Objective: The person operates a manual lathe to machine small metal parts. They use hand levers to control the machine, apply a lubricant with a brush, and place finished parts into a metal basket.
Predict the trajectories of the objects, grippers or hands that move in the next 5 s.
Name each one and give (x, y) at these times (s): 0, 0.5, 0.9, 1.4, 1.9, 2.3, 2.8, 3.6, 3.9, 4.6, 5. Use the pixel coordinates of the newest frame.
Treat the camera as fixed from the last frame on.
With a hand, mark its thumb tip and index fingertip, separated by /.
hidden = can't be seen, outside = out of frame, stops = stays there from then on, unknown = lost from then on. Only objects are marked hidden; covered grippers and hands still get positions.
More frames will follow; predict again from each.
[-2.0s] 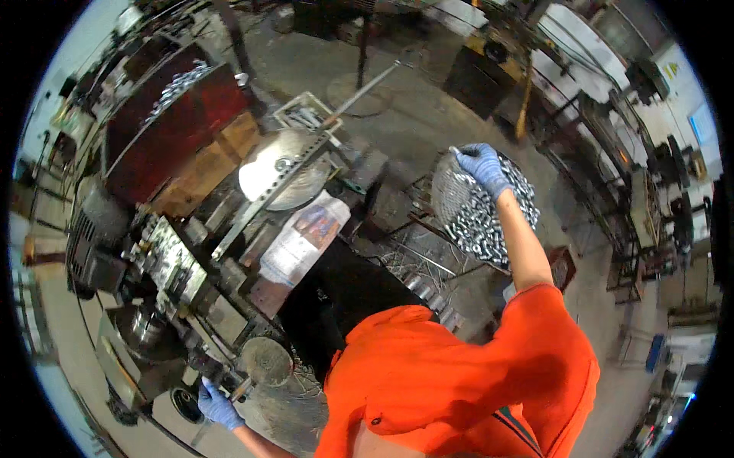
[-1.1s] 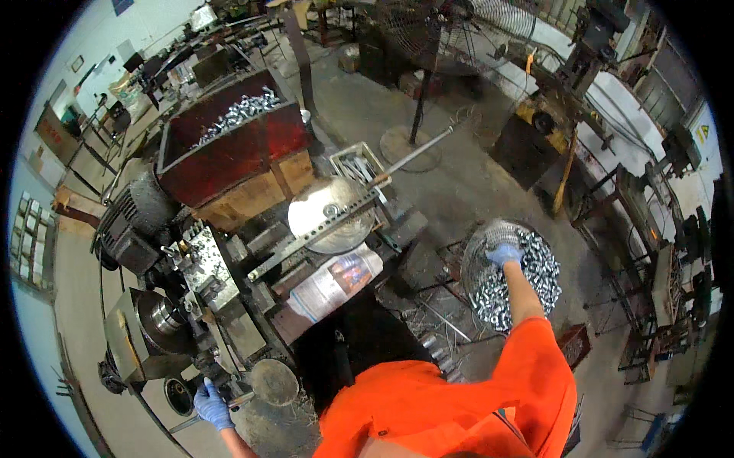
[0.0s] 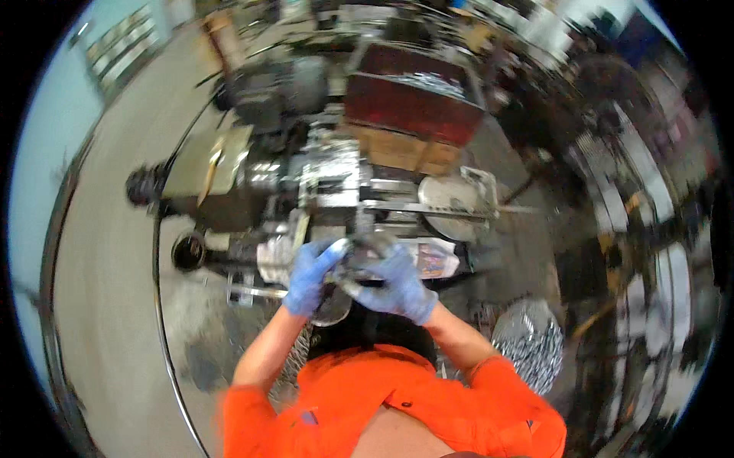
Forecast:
long curved clamp lever: (158, 315) (158, 315) (158, 315) (162, 309) (164, 318) (159, 327) (128, 304) (141, 321) stops
cross-slide lever with round hub: (258, 292) (258, 292) (258, 292) (258, 292) (258, 292) (258, 292) (258, 292) (258, 292) (258, 292) (227, 289) (227, 290)
steel feed lever with disc: (516, 210) (516, 210) (516, 210) (516, 210) (516, 210) (516, 210) (516, 210) (522, 211) (518, 210) (525, 273) (524, 277)
small metal part: (350, 258) (302, 233) (334, 255) (290, 180) (291, 177) (303, 176) (304, 173) (294, 181) (294, 181) (294, 181) hidden
left hand: (342, 244)/(351, 251) (326, 244)/(321, 257) (220, 249)/(220, 254) (176, 345)/(177, 350) (182, 355)/(176, 361) (163, 370)/(159, 370) (130, 339)/(123, 334) (222, 296)/(218, 295) (185, 284)/(181, 284) (207, 253)/(206, 264) (210, 257)/(205, 260)
right hand: (348, 285)/(348, 266) (315, 278)/(332, 261) (332, 282)/(341, 265) (284, 202)/(300, 188) (274, 201)/(288, 186) (272, 199)/(294, 187) (276, 192)/(296, 186) (508, 213)/(515, 203) (514, 219)/(522, 206) (548, 316)/(555, 317) (544, 323)/(554, 323)

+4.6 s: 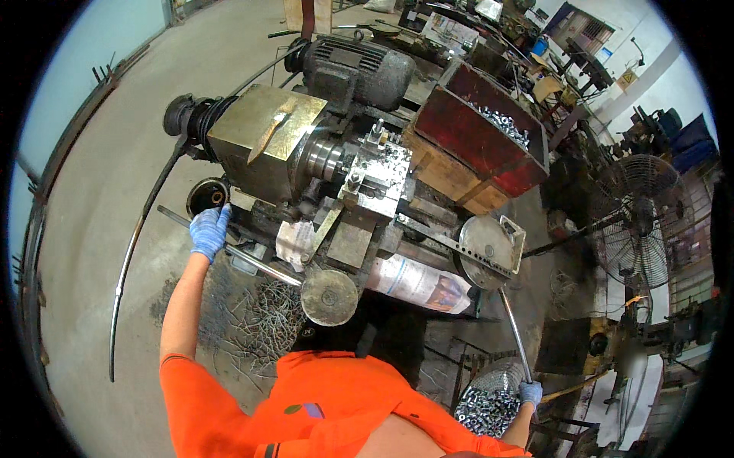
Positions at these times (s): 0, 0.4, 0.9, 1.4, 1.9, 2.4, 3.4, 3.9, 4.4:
steel feed lever with disc: (516, 334) (514, 338) (512, 338) (510, 338) (509, 338) (508, 343) (502, 344) (499, 346) (498, 348)
right hand: (524, 383)/(529, 386) (518, 388)/(526, 391) (514, 390)/(525, 391) (513, 391)/(523, 393) (512, 391)/(522, 395) (509, 394)/(518, 396) (506, 398)/(512, 400) stops

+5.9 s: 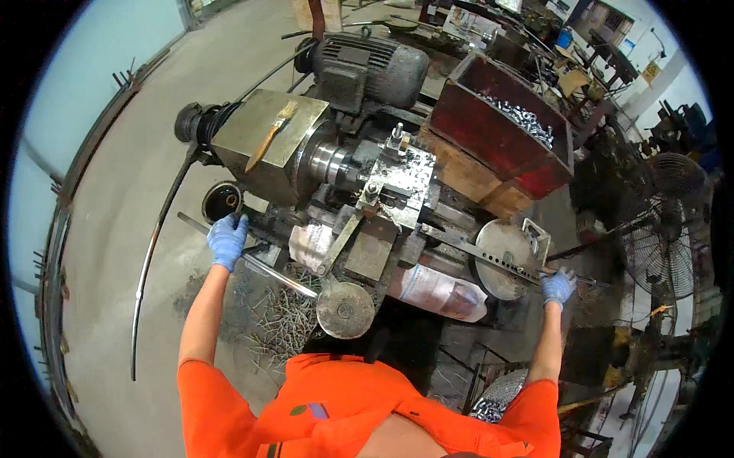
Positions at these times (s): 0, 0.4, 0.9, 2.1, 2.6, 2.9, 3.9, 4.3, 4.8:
long curved clamp lever: (149, 254) (149, 254) (149, 254) (149, 254) (169, 277) (174, 278) (133, 297) stops
wooden-handled brush: (271, 135) (271, 135) (271, 135) (271, 135) (271, 135) (271, 135) (271, 135) (278, 134) (248, 99)
left hand: (246, 217)/(242, 217) (201, 238)/(207, 236) (236, 245)/(234, 245) (201, 244)/(197, 239) (184, 277)/(177, 286) (196, 285)/(192, 291) (270, 167)/(254, 133) (271, 165)/(265, 143) (248, 105)/(247, 102)
right hand: (547, 276)/(565, 266) (469, 272)/(476, 254) (464, 290)/(482, 273) (455, 234)/(465, 223) (337, 183)/(361, 175) (346, 178)/(366, 171) (451, 224)/(462, 199) (454, 295)/(461, 285) (457, 304)/(464, 295)

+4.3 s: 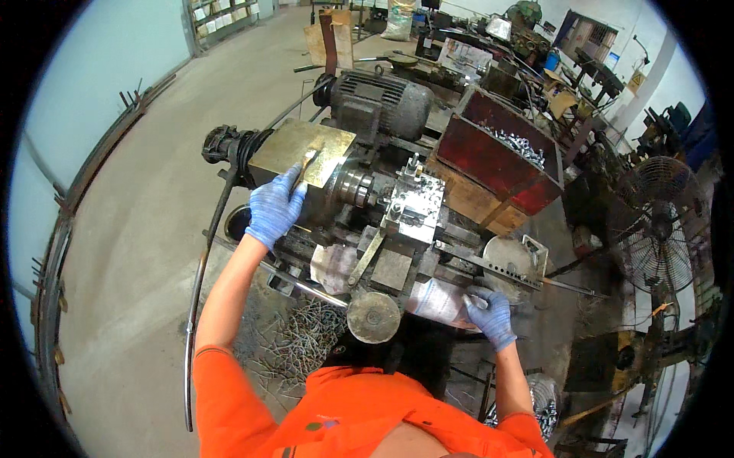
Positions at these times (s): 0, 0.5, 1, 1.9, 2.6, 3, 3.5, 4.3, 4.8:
wooden-handled brush: (307, 160) (277, 127) (281, 137) (363, 212) (304, 163) stops
small metal part: hidden hidden hidden hidden hidden hidden hidden (545, 399) (481, 279)
left hand: (303, 187)/(297, 167) (280, 132)/(276, 130) (285, 141)/(279, 141) (354, 215)/(352, 208) (262, 207)/(257, 200) (307, 250)/(299, 252) (303, 249)/(293, 254) (305, 251)/(295, 253) (275, 239)/(271, 240)
right hand: (465, 302)/(469, 293) (468, 310)/(473, 301) (477, 318)/(481, 311) (481, 325)/(483, 317) (497, 342)/(502, 341) (515, 386)/(515, 391) (527, 400)/(529, 410) (545, 394)/(546, 396) (474, 285)/(480, 265)

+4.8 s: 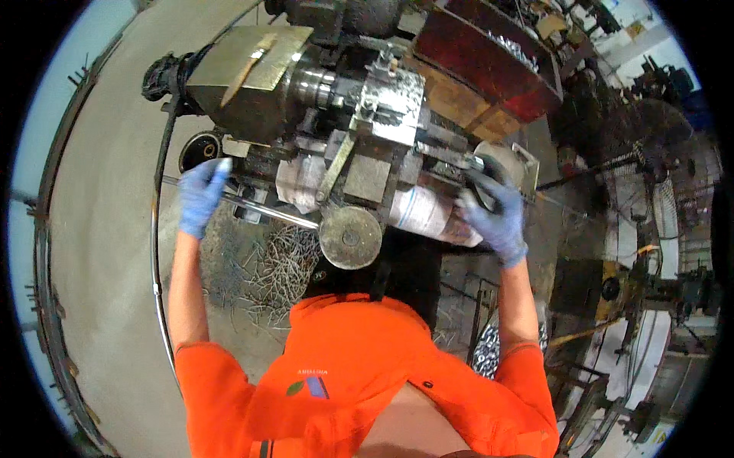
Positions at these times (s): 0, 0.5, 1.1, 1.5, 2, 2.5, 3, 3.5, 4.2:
long curved clamp lever: (155, 246) (156, 218) (156, 219) (156, 225) (119, 204) (130, 228) stops
cross-slide lever with round hub: (247, 204) (247, 204) (247, 204) (247, 204) (247, 204) (247, 204) (247, 204) (247, 204) (231, 202)
steel feed lever with disc: (568, 210) (568, 210) (568, 210) (568, 210) (568, 210) (564, 207) (561, 204) (552, 216) (535, 275)
small metal part: (473, 189) (350, 97) (328, 90) (340, 95) (343, 86) (336, 94) (336, 94) (336, 94) hidden
left hand: (227, 165)/(224, 167) (165, 245)/(169, 247) (169, 248)/(164, 247) (162, 268)/(153, 268) (115, 232)/(110, 227) (241, 216)/(239, 209) (201, 209)/(198, 203) (170, 191)/(172, 197) (191, 172)/(195, 177)
right hand: (466, 196)/(472, 173) (335, 123)/(354, 107) (308, 83)/(336, 84) (312, 83)/(334, 81) (330, 76)/(348, 77) (524, 182)/(529, 180) (559, 217)/(573, 207) (551, 227)/(562, 220) (541, 328)/(545, 335)

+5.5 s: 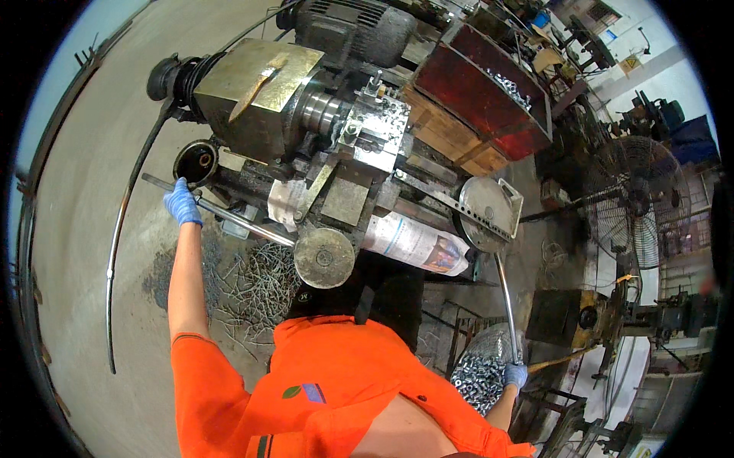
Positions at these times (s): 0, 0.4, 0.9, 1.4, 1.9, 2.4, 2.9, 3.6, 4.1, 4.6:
steel feed lever with disc: (508, 307) (508, 307) (508, 306) (508, 306) (505, 309) (503, 310) (503, 306) (502, 307) (502, 302) (532, 238)
lathe carriage with tool block: (375, 129) (374, 130) (366, 128) (364, 142) (366, 129) (368, 128) (373, 130) (376, 127) (372, 129) (377, 136)
right hand: (511, 365)/(515, 368) (510, 364)/(515, 367) (509, 365)/(514, 370) (505, 368)/(514, 370) (503, 371)/(511, 375) (501, 367)/(509, 374) (502, 367)/(507, 375) (499, 368)/(507, 376) (500, 317)/(507, 319) (529, 240)/(541, 236)

